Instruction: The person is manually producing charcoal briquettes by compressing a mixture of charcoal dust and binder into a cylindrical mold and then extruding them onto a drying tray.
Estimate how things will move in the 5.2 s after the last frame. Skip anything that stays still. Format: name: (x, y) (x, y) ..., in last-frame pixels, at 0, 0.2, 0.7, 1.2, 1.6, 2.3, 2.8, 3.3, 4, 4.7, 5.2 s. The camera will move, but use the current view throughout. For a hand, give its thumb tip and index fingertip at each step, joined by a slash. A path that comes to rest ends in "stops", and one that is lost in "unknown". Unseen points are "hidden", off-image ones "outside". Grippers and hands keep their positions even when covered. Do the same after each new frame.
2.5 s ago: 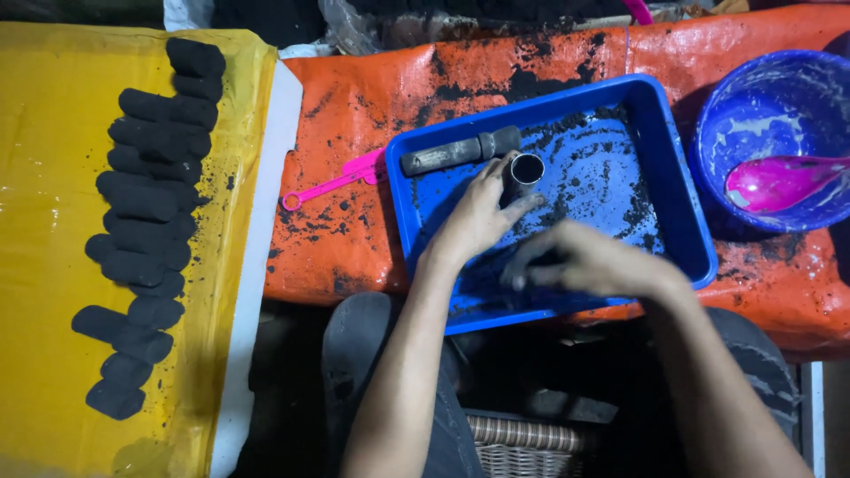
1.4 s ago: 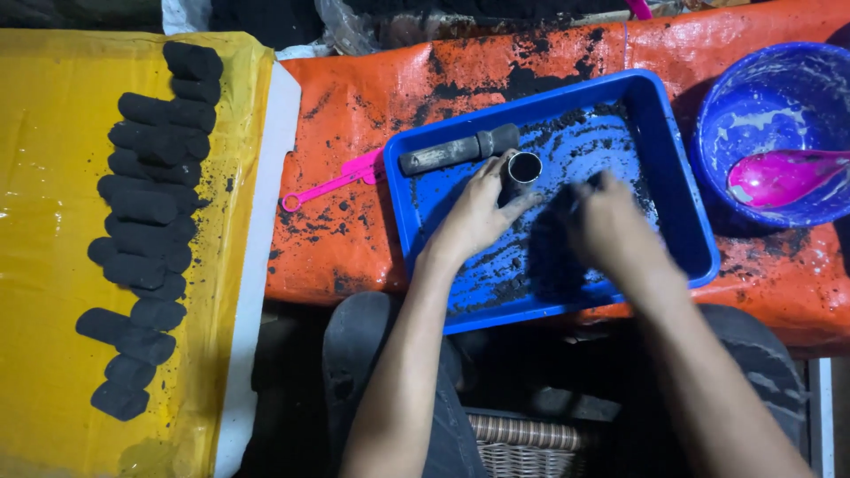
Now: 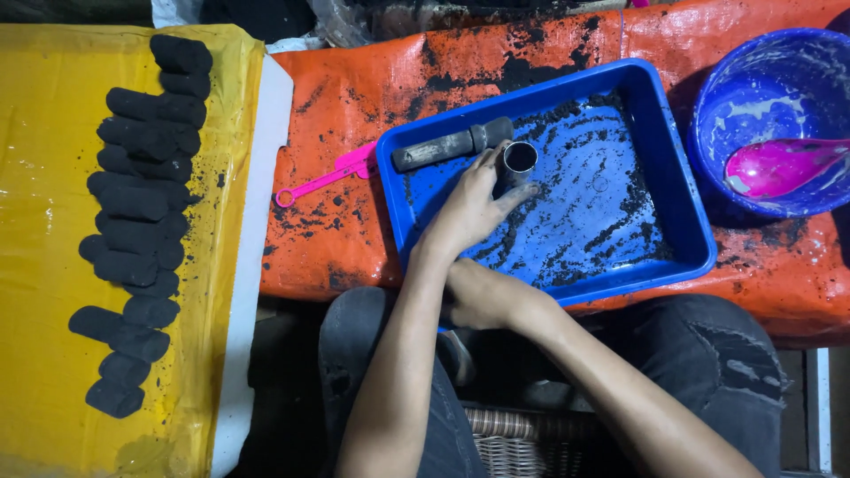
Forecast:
left hand: (531, 189)/(516, 141) (532, 186)/(513, 141) (529, 191)/(512, 143) (531, 190)/(512, 144) (514, 200)/(518, 160) (518, 195)/(520, 147) (534, 191)/(511, 140) (530, 191)/(513, 146) (532, 192)/(516, 145) (512, 197)/(521, 148) (529, 191)/(522, 145)
right hand: (442, 310)/(439, 295) (443, 312)/(442, 295) (467, 317)/(466, 311) (522, 291)/(524, 289) (549, 164)/(541, 162) (532, 160)/(529, 138) (562, 122)/(601, 90) (524, 146)/(527, 119) (537, 168)/(535, 171) (521, 143)/(519, 132) (551, 141)/(541, 131)

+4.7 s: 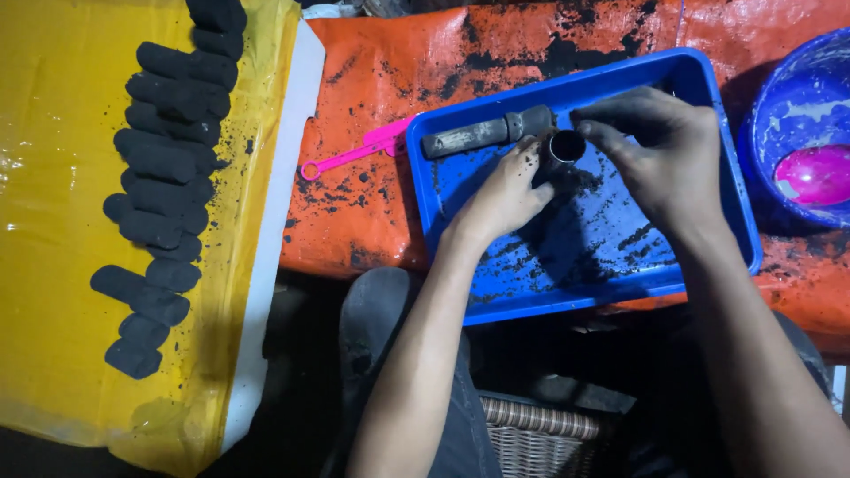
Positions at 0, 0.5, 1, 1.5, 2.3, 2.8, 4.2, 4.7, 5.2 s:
left hand: (551, 184)/(567, 133) (574, 179)/(569, 130) (566, 181)/(551, 132) stops
right hand: (578, 125)/(578, 114) (610, 126)/(600, 114) (545, 267)/(532, 224) (487, 279)/(487, 244) (654, 238)/(672, 252) (588, 251)/(598, 227) (527, 289)/(533, 247) (502, 280)/(494, 255) (466, 324)/(483, 320)

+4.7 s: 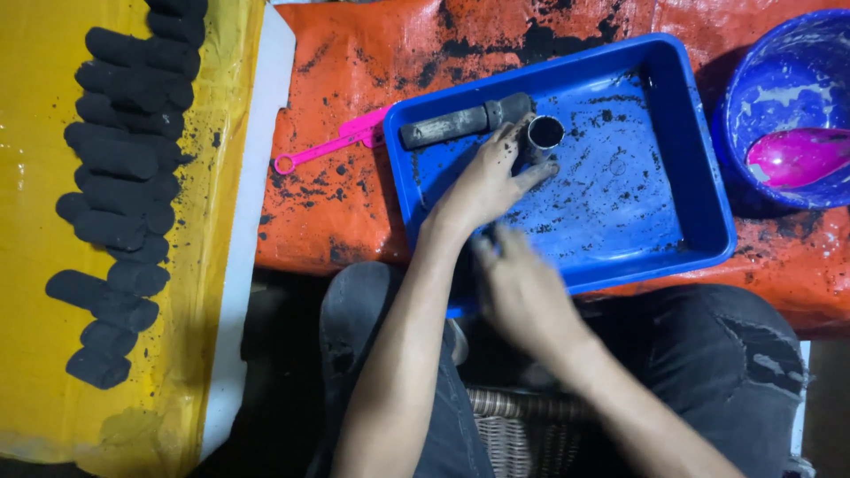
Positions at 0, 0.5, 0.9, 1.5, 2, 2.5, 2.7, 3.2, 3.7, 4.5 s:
right hand: (486, 270)/(477, 245) (451, 316)/(468, 311) (485, 264)/(505, 210) (431, 297)/(440, 282) (472, 278)/(479, 236) (481, 299)/(492, 265) (443, 323)/(450, 285) (453, 322)/(437, 303) (450, 317)/(433, 307) (469, 361)/(454, 309)

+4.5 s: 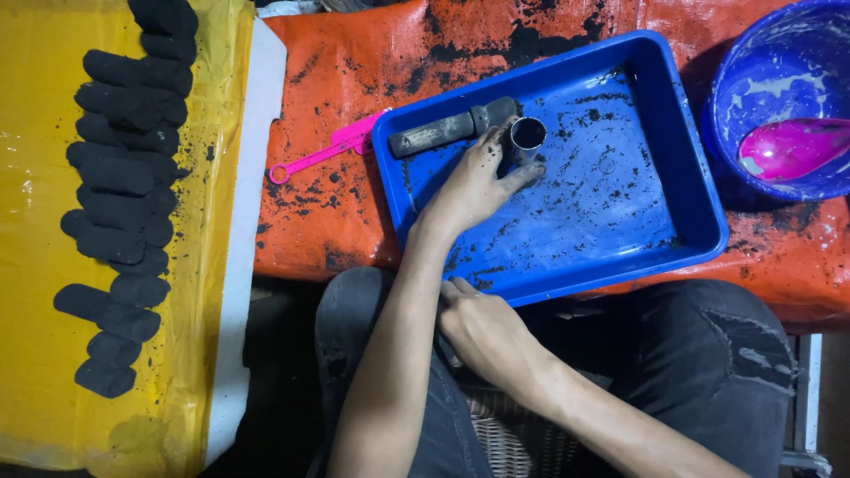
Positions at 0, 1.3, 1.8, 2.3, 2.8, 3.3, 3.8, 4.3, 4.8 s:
left hand: (541, 167)/(521, 110) (542, 167)/(517, 112) (541, 167)/(518, 113) (543, 165)/(517, 115) (545, 164)/(520, 110) (545, 168)/(519, 116) (540, 168)/(518, 117) (513, 173)/(524, 122) (536, 171)/(539, 132)
right hand: (463, 363)/(446, 312) (460, 335)/(450, 324) (467, 338)/(457, 323) (448, 315)/(442, 319) (450, 320)/(448, 319) (445, 317)/(436, 312) (501, 240)/(496, 233) (545, 123)/(534, 115) (539, 151)/(518, 130)

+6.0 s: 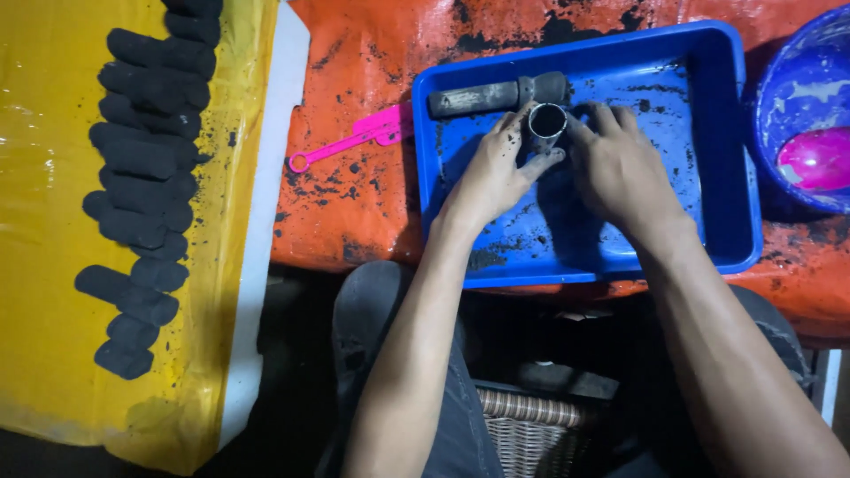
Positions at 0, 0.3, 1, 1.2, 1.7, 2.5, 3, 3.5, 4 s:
right hand: (576, 153)/(562, 125) (550, 255)/(547, 196) (479, 285)/(487, 280) (538, 234)/(541, 217) (458, 284)/(460, 255) (470, 274)/(464, 280) (471, 263)/(476, 270) (461, 256)/(468, 267) (483, 256)/(484, 270)

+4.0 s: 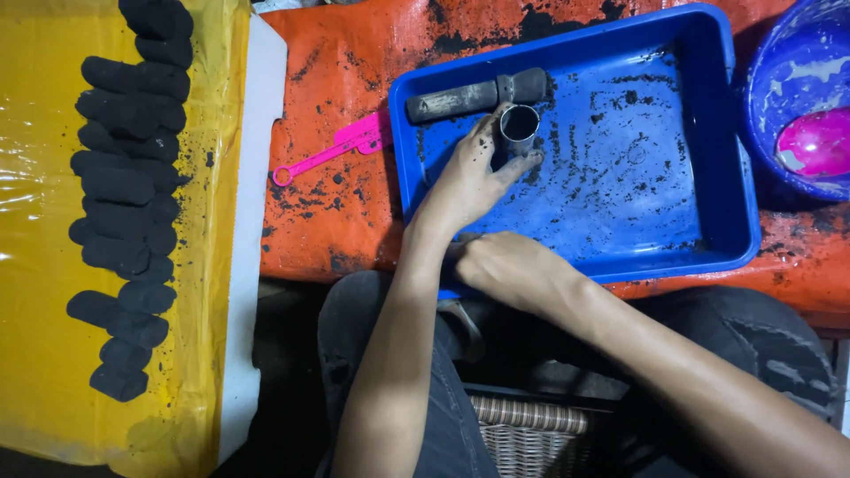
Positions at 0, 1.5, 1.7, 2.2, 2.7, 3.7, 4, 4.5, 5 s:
grey plunger rod: (477, 97) (477, 97) (476, 102) (654, 53) (537, 85) (518, 106) (512, 109) (525, 98) (500, 106)
left hand: (533, 156)/(518, 99) (541, 155)/(522, 97) (539, 155)/(518, 97) (536, 163)/(522, 99) (537, 155)/(532, 141) (539, 152)/(527, 123) (547, 139)/(531, 123) (548, 144)/(528, 113) (541, 144)/(529, 141)
right hand: (467, 263)/(469, 277) (537, 120)/(511, 58) (553, 126)/(533, 78) outside (554, 25)/(532, 55) (496, 84)/(489, 113) (493, 91)/(490, 118) (511, 82)/(497, 107) (479, 90)/(494, 124)

